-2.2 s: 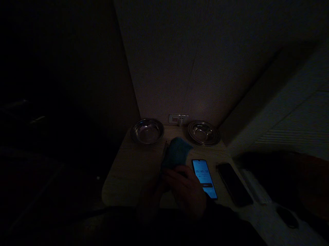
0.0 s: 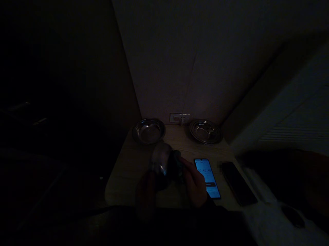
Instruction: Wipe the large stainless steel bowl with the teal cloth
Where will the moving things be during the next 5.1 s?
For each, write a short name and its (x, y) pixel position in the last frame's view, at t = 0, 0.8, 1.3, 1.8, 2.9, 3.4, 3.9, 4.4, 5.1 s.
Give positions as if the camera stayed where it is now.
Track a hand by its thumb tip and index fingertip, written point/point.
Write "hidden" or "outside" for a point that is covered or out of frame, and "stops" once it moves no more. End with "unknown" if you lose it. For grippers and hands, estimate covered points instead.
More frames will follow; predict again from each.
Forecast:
large stainless steel bowl: (162, 165) (161, 160) (164, 163) (166, 164) (168, 166) (167, 165) (165, 166) (164, 165) (164, 163)
teal cloth: (177, 165) (175, 157) (175, 146) (176, 147) (174, 142) (175, 146) (177, 146) (181, 165) (179, 157)
left hand: (152, 171)/(156, 170) (157, 168)/(159, 169) (160, 174)/(160, 173) (164, 175)/(164, 174) (167, 177)/(169, 176) (168, 175)/(169, 176) (161, 176)/(161, 172) (158, 168)/(159, 169) (159, 176)/(161, 176)
right hand: (184, 168)/(178, 157) (175, 186)/(166, 174) (178, 163)/(168, 150) (179, 166)/(169, 156) (176, 164)/(166, 156) (177, 169)/(165, 160) (179, 164)/(170, 152) (189, 168)/(185, 156) (174, 182)/(167, 166)

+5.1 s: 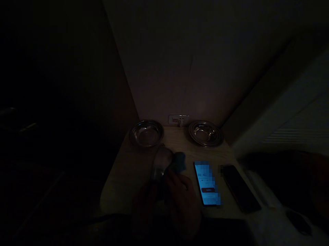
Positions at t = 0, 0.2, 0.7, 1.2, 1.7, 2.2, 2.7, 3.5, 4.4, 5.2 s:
large stainless steel bowl: (162, 168) (161, 171) (167, 172) (164, 171) (164, 180) (166, 174) (165, 178) (164, 168) (165, 171) (164, 177)
teal cloth: (177, 163) (174, 156) (175, 158) (177, 160) (174, 151) (174, 152) (178, 168) (178, 165) (175, 154) (172, 152)
left hand: (156, 183)/(158, 182) (156, 183)/(156, 182) (155, 187)/(154, 181) (159, 187)/(159, 183) (163, 189)/(168, 189) (162, 188)/(165, 187) (158, 186)/(157, 179) (161, 185)/(158, 179) (166, 186)/(167, 183) (164, 185)/(166, 182)
right hand: (171, 190)/(163, 174) (176, 173)/(167, 157) (181, 176)/(171, 162) (171, 187)/(161, 178) (171, 179)/(159, 171) (174, 172)/(163, 162) (186, 171)/(179, 162) (180, 197)/(169, 183) (172, 180)/(164, 171) (172, 176)/(161, 167)

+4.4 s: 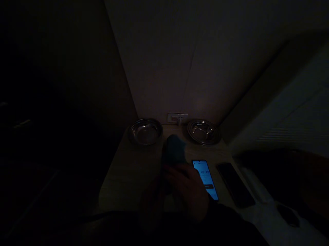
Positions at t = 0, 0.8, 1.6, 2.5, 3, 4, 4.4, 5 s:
teal cloth: (174, 151) (171, 149) (179, 165) (178, 155) (177, 146) (178, 149) (180, 149) (185, 166)
left hand: (166, 182)/(166, 179) (163, 181)/(165, 179) (151, 179)/(149, 177) (159, 179)/(159, 175) (164, 181)/(163, 175) (168, 181)/(168, 177) (168, 182)/(168, 178) (153, 174)/(152, 170)
right hand: (172, 176)/(164, 168) (172, 173)/(161, 163) (185, 158)/(181, 153) (172, 179)/(165, 169) (181, 169)/(169, 158) (176, 177)/(165, 168) (174, 177)/(166, 166) (189, 162)/(184, 155)

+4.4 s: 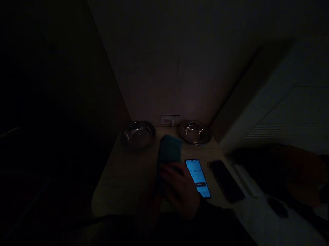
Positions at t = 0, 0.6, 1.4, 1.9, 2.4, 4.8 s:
large stainless steel bowl: hidden (155, 174) (150, 169) (156, 169) (157, 174) hidden
teal cloth: (169, 150) (176, 167) (168, 163) (166, 160) (164, 145) (182, 170)
left hand: (160, 183)/(160, 179) (144, 176)/(144, 173) (144, 177)/(144, 175) (149, 176)/(151, 173) (157, 178)/(156, 175) unknown
right hand: (164, 177)/(156, 167) (179, 162)/(175, 156) (158, 198)/(150, 185) (168, 151)/(162, 144) (160, 167)/(152, 162) (190, 181)/(186, 169)

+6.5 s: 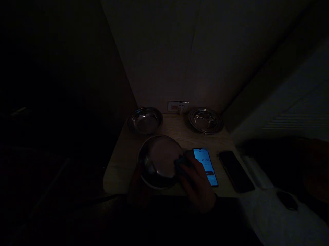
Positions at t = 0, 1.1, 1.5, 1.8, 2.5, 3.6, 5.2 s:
left hand: (143, 162)/(147, 156) (147, 160)/(150, 157) (147, 159)/(150, 157) (148, 158)/(151, 157) stops
right hand: (182, 175)/(178, 164) (176, 181)/(170, 174) (170, 177)/(164, 172) (177, 179)/(169, 174) (176, 178)/(170, 175) (177, 178)/(170, 174) (175, 180)/(169, 173)

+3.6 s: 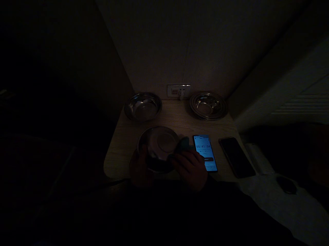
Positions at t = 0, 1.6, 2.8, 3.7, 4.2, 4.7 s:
teal cloth: (183, 146) (181, 149) (180, 144) (182, 149) (178, 147) (185, 156)
left hand: (144, 144)/(148, 143) (146, 144)/(149, 143) (146, 146)/(148, 145) (145, 146)/(147, 146) (149, 147)/(149, 149) unknown
right hand: (174, 163)/(168, 160) (173, 165)/(167, 159) (160, 158)/(156, 155) (162, 158)/(158, 154) (155, 159)/(151, 155) (171, 170)/(164, 166)

